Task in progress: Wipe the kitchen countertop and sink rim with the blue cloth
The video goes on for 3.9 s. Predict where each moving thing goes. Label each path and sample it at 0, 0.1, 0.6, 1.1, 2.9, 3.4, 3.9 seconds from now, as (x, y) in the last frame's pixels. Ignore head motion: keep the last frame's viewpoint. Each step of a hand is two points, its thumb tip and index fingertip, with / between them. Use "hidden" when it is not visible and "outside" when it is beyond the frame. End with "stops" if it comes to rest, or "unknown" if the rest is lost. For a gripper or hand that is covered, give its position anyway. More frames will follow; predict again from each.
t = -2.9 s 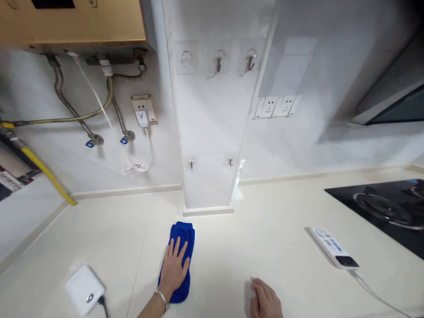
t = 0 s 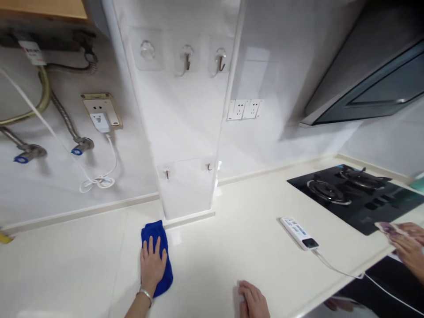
blue cloth: (156, 257) (160, 265) (186, 258) (211, 242) hidden (183, 260) (182, 263)
left hand: (161, 250)/(158, 238) (166, 257)/(162, 244) (191, 249)/(186, 236) (218, 238)/(218, 225) unknown

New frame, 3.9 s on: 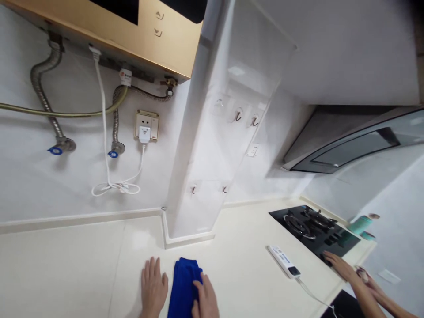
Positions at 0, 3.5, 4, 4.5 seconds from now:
blue cloth: (185, 289) (226, 224) (227, 235) (236, 276)
right hand: (199, 303)/(195, 283) (221, 217)/(218, 210) (222, 229)/(219, 220) (229, 270)/(224, 251)

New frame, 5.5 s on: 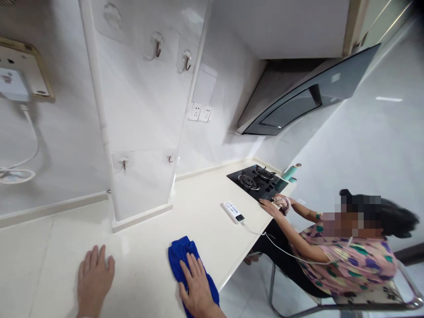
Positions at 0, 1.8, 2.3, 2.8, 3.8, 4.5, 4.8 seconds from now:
blue cloth: (193, 278) (189, 199) (189, 206) (199, 243) (188, 288) (209, 273) (179, 293)
right hand: (182, 285)/(181, 261) (181, 198)/(181, 190) (180, 207)/(177, 198) (190, 244)/(186, 230) (182, 297)/(176, 275) (200, 273)/(203, 256) (160, 305)/(166, 276)

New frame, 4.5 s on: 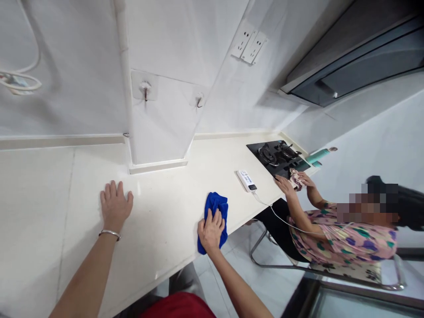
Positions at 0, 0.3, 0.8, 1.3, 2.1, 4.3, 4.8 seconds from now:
blue cloth: (213, 223) (185, 231) (169, 237) (208, 210) (180, 217) hidden (154, 211)
left hand: (130, 192)/(121, 182) (130, 193)/(121, 182) (131, 193)/(121, 182) (126, 194)/(119, 185) (125, 195)/(118, 185) (114, 203)/(122, 200) (125, 202)/(123, 191)
right hand: (205, 221)/(210, 210) (168, 236)/(175, 217) (156, 253)/(155, 228) (207, 206)/(208, 193) (181, 201)/(179, 190) unknown

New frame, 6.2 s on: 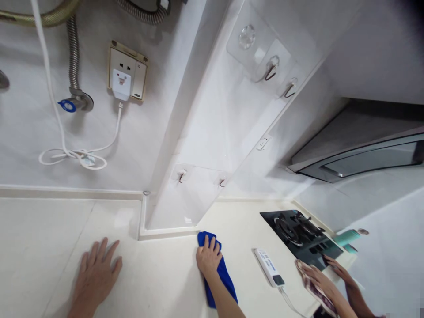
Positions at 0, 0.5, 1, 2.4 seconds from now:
blue cloth: (216, 269) (180, 291) (196, 311) (140, 311)
right hand: (203, 248)/(207, 236) (157, 306)/(152, 283) outside/(208, 304) outside/(123, 296)

